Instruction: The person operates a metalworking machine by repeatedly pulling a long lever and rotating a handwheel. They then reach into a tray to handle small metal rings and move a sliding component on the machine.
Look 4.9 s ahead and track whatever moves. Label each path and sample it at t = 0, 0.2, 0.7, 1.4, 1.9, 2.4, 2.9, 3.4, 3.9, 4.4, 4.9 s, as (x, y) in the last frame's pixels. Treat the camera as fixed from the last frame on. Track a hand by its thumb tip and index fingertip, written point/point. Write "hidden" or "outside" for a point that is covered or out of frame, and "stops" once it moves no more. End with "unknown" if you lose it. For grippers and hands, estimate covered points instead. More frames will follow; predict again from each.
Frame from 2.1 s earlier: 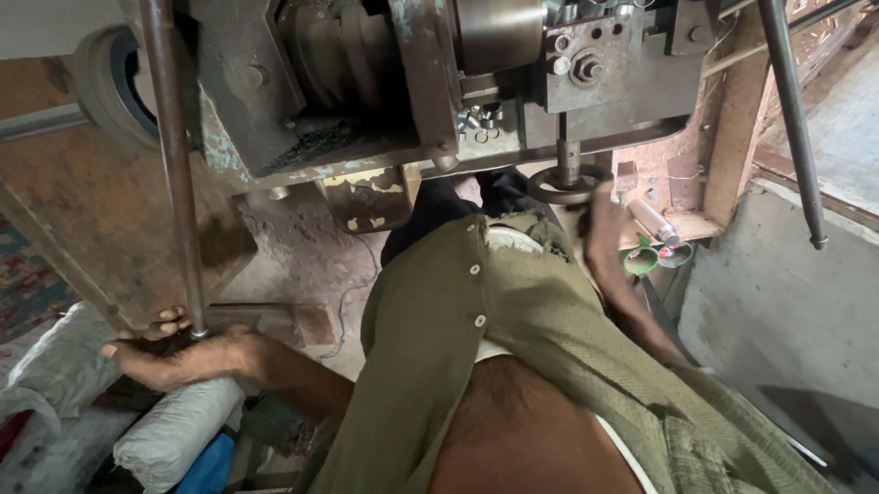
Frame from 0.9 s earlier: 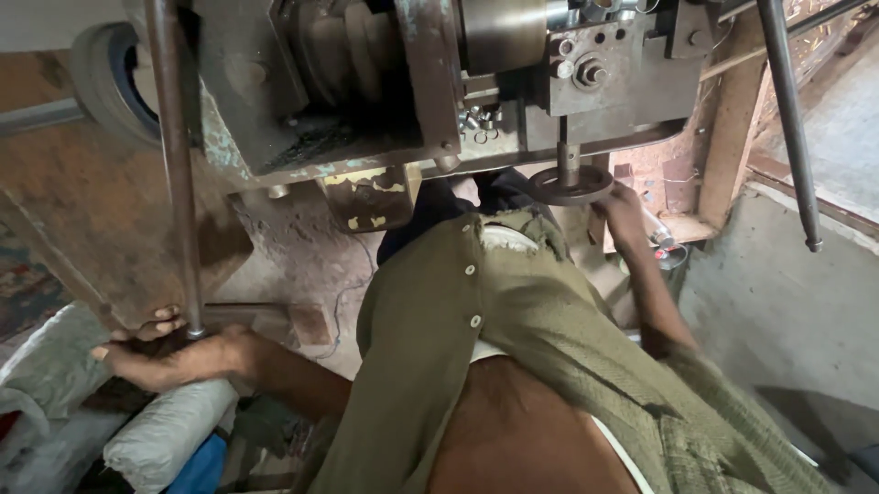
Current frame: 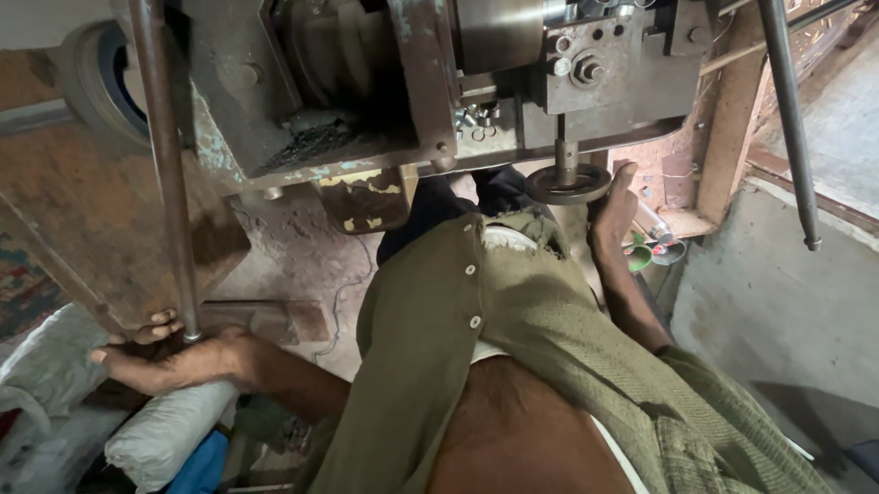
left hand: (100, 360)/(135, 337) (107, 365)/(133, 334) (112, 358)/(135, 327) (111, 357)/(144, 335) (99, 361)/(136, 338) (108, 370)/(125, 327) (99, 357)/(133, 335) (175, 341)/(133, 349) (104, 367)/(143, 339) (105, 363)/(144, 336) (109, 360)/(144, 338)
right hand: (635, 169)/(590, 178) (623, 171)/(582, 191) (590, 208)/(576, 209) (580, 201)/(576, 186) (620, 176)/(584, 177) (634, 162)/(592, 179) (553, 183)/(556, 173) (554, 193)/(550, 185) (545, 191)/(556, 174) (632, 167)/(589, 176) (608, 182)/(578, 206)

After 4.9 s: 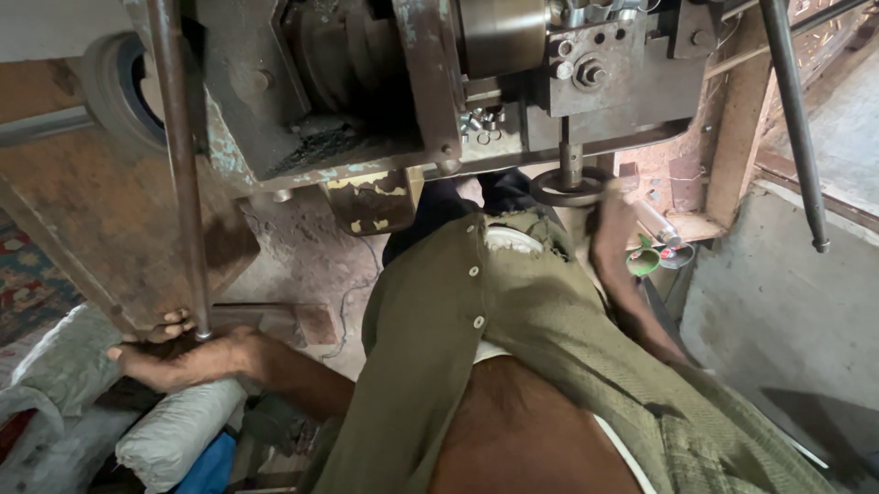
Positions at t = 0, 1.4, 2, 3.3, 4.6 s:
left hand: (119, 360)/(153, 338) (111, 358)/(144, 330) (107, 357)/(149, 340) (114, 356)/(135, 327) (120, 366)/(143, 332)
right hand: (611, 185)/(582, 209) (534, 209)/(533, 189) (635, 169)/(595, 181) (544, 201)/(547, 179) (638, 165)/(599, 195)

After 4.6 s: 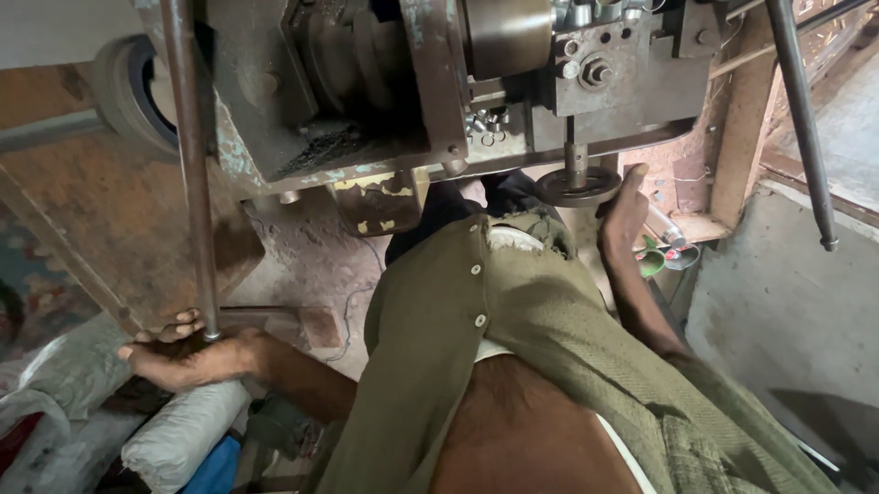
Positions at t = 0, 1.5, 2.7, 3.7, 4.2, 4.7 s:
left hand: (130, 363)/(153, 330) (117, 364)/(161, 344) (131, 365)/(156, 331) (178, 331)/(133, 349) (126, 363)/(148, 332) (130, 367)/(149, 328)
right hand: (642, 166)/(604, 196) (542, 208)/(553, 191) (545, 197)/(548, 197) (599, 206)/(589, 203) (638, 177)/(592, 183) (648, 163)/(600, 184)

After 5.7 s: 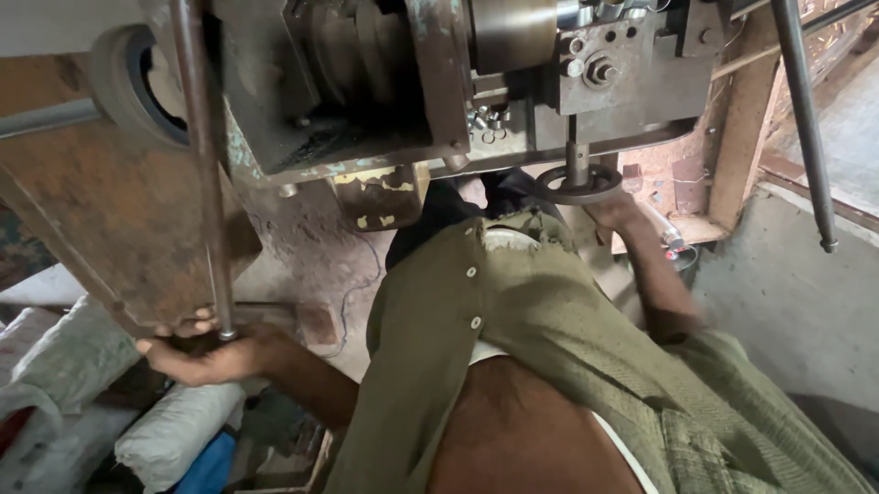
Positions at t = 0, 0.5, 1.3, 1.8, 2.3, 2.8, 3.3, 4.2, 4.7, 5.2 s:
long brown metal lever: (209, 169) (194, 168) (192, 169) (194, 169) (204, 167) (192, 168) (191, 167) (195, 174) (216, 180) (195, 176)
left hand: (196, 318)/(148, 347) (127, 364)/(160, 332) (130, 367)/(151, 327) (158, 366)/(116, 329) (193, 317)/(145, 346) (119, 358)/(148, 330) (126, 361)/(149, 327) (139, 368)/(130, 325) (189, 314)/(142, 346) (133, 364)/(138, 325)
right hand: (566, 193)/(567, 188) (550, 206)/(556, 192) (645, 166)/(598, 181) (548, 186)/(557, 190) (575, 192)/(563, 182) (572, 190)/(573, 181) (643, 171)/(594, 179) (563, 198)/(566, 177) (562, 193)/(559, 184) (564, 190)/(567, 189)

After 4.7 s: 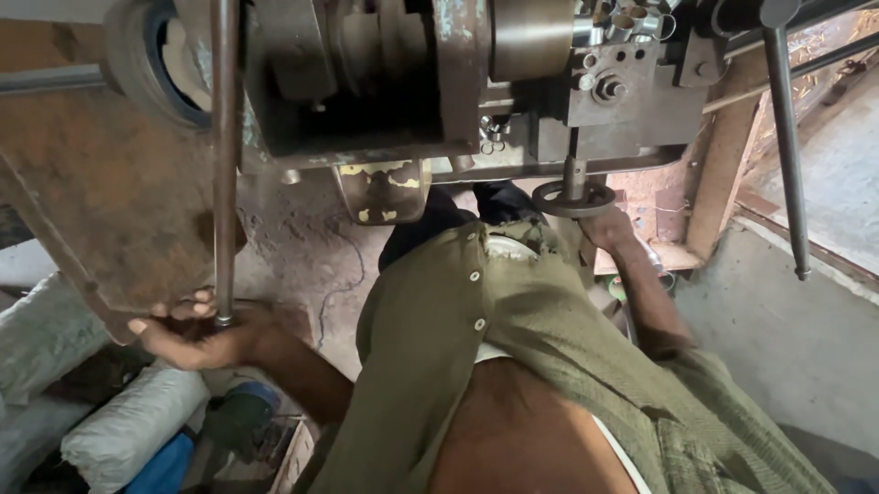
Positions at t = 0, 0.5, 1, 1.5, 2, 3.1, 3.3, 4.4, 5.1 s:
long brown metal lever: (227, 162) (204, 156) stops
left hand: (186, 296)/(135, 325) (122, 344)/(130, 304) (113, 352)/(128, 308) (121, 352)/(138, 308) (163, 338)/(114, 323) (159, 347)/(106, 318) (161, 347)/(91, 317) (106, 331)/(138, 313) (108, 339)/(147, 317)
right hand: (558, 206)/(555, 197) (561, 203)/(563, 202) (636, 192)/(589, 196) (637, 183)/(594, 203) (588, 212)/(579, 218) (550, 215)/(551, 214) (624, 197)/(586, 206) (554, 228)/(553, 227) (585, 214)/(578, 213)

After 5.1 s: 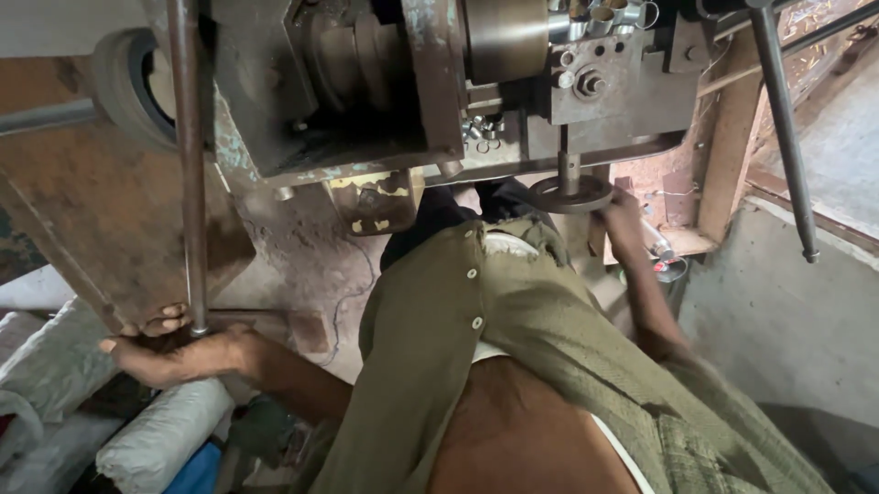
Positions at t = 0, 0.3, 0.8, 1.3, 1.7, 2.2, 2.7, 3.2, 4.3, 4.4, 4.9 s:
left hand: (111, 355)/(149, 332) (109, 353)/(151, 338) (114, 357)/(149, 329) (112, 352)/(150, 334) (178, 323)/(118, 347) (115, 352)/(150, 326) (109, 357)/(151, 333) (104, 356)/(149, 330) (103, 351)/(138, 324) (111, 351)/(139, 322) (112, 363)/(150, 329)
right hand: (586, 206)/(578, 204) (590, 205)/(564, 213) (638, 178)/(599, 207) (558, 195)/(558, 190) (558, 208)/(551, 196) (587, 201)/(576, 191) (627, 182)/(585, 185) (632, 176)/(590, 193) (540, 217)/(542, 188) (555, 218)/(552, 217) (604, 197)/(578, 198)

